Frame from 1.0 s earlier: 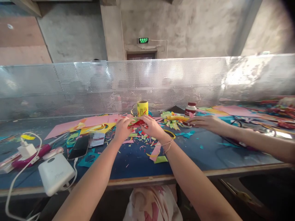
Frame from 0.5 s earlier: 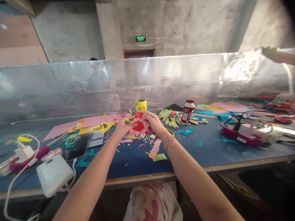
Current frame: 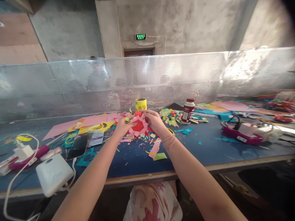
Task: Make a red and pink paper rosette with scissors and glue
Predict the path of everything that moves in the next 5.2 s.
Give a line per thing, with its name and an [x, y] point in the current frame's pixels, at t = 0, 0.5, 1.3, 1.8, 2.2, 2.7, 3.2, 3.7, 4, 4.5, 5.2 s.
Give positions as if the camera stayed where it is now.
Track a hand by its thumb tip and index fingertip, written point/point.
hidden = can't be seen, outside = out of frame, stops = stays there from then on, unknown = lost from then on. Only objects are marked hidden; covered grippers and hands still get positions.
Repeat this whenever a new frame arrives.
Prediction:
red and pink paper rosette: [138, 125] [138, 126] [135, 117] [133, 114] [132, 115] [133, 117] [133, 117] [134, 118] [124, 113] [128, 129] [129, 128]
left hand: [138, 123]/[137, 119] [139, 122]/[137, 120] [133, 121]/[136, 119] [131, 121]/[135, 121] [131, 121]/[136, 122] [129, 121]/[134, 121] [129, 121]/[134, 121] [130, 120]/[132, 119] [122, 113]/[120, 114] [128, 124]/[124, 126] [129, 127]/[126, 123]
right hand: [143, 114]/[140, 112] [142, 114]/[138, 112] [141, 121]/[138, 120] [141, 122]/[135, 122] [140, 122]/[134, 120] [139, 121]/[135, 120] [139, 122]/[136, 119] [141, 120]/[139, 114] [156, 110]/[155, 109] [141, 131]/[143, 131] [149, 122]/[146, 122]

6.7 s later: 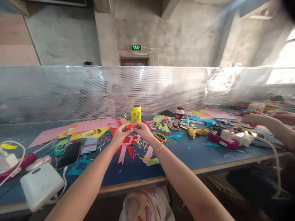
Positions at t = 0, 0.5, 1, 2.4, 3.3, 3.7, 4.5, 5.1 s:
yellow hot glue gun: [196, 132] [196, 132] [194, 133] hidden [152, 124] stops
left hand: [133, 129]/[131, 123] [136, 133]/[134, 125] [132, 133]/[133, 127] [132, 130]/[132, 129] [134, 130]/[131, 131] [133, 129]/[131, 131] [131, 128]/[129, 129] [131, 129]/[129, 129]
right hand: [131, 129]/[131, 128] [200, 128]/[199, 125] [198, 135]/[202, 135] unknown

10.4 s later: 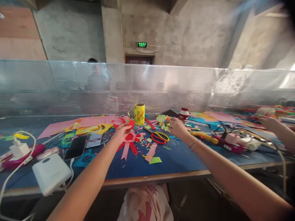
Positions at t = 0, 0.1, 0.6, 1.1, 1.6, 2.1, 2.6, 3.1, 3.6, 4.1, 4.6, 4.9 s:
red and pink paper rosette: [130, 138] [130, 138] [130, 138] [130, 138] [130, 136] [135, 132] stops
red paper strip: [130, 124] [129, 123] [132, 123] [138, 124] [147, 124] [149, 122] [147, 122] [146, 123] [144, 126] stops
left hand: [131, 126]/[128, 125] [131, 125]/[128, 124] [134, 125]/[131, 125] [133, 127]/[130, 126] [130, 137]/[125, 130] [133, 131]/[130, 123] stops
right hand: [169, 125]/[166, 124] [152, 126]/[151, 124] [134, 126]/[134, 125] [141, 124]/[140, 124] [149, 123]/[147, 122] [152, 122]/[151, 120] [150, 123]/[149, 121] [148, 123]/[147, 121] [145, 125]/[143, 122] stops

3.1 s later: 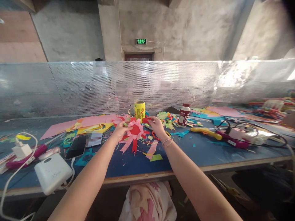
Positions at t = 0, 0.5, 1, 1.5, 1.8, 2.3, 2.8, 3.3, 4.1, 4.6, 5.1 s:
red and pink paper rosette: [135, 130] [135, 130] [135, 130] [135, 130] [135, 130] [135, 130] [136, 128] [134, 123] [134, 123] [136, 125] [136, 129]
left hand: [133, 128]/[131, 121] [133, 128]/[131, 121] [133, 127]/[131, 121] [133, 128]/[131, 122] [133, 128]/[131, 122] [133, 127]/[131, 121] [133, 126]/[131, 121] [129, 123]/[130, 124] [131, 124]/[131, 124] [135, 127]/[135, 123] [137, 126]/[134, 126]
right hand: [148, 120]/[147, 119] [145, 122]/[143, 120] [143, 122]/[143, 120] [142, 122]/[142, 121] [142, 122]/[142, 121] [141, 125]/[143, 119] [142, 123]/[142, 121] [142, 126]/[138, 124] [142, 130]/[137, 126] [142, 127]/[141, 119] unknown

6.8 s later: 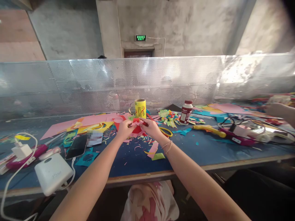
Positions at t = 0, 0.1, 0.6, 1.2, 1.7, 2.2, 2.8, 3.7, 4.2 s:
red and pink paper rosette: [137, 128] [137, 126] [137, 121] [136, 117] [136, 121] [137, 120] [137, 123] stops
left hand: [136, 125]/[132, 129] [136, 124]/[133, 128] [136, 121]/[136, 121] [133, 121]/[136, 124] [134, 123]/[138, 125] [135, 124]/[139, 126] [136, 122]/[138, 124] [133, 120]/[131, 119] [134, 122]/[131, 122]
right hand: [141, 124]/[137, 119] [141, 124]/[138, 119] [141, 123]/[142, 121] [144, 126]/[138, 124] [142, 126]/[138, 125] [143, 127]/[138, 124] [143, 126]/[140, 123] [147, 115]/[145, 115] [143, 121]/[143, 120]

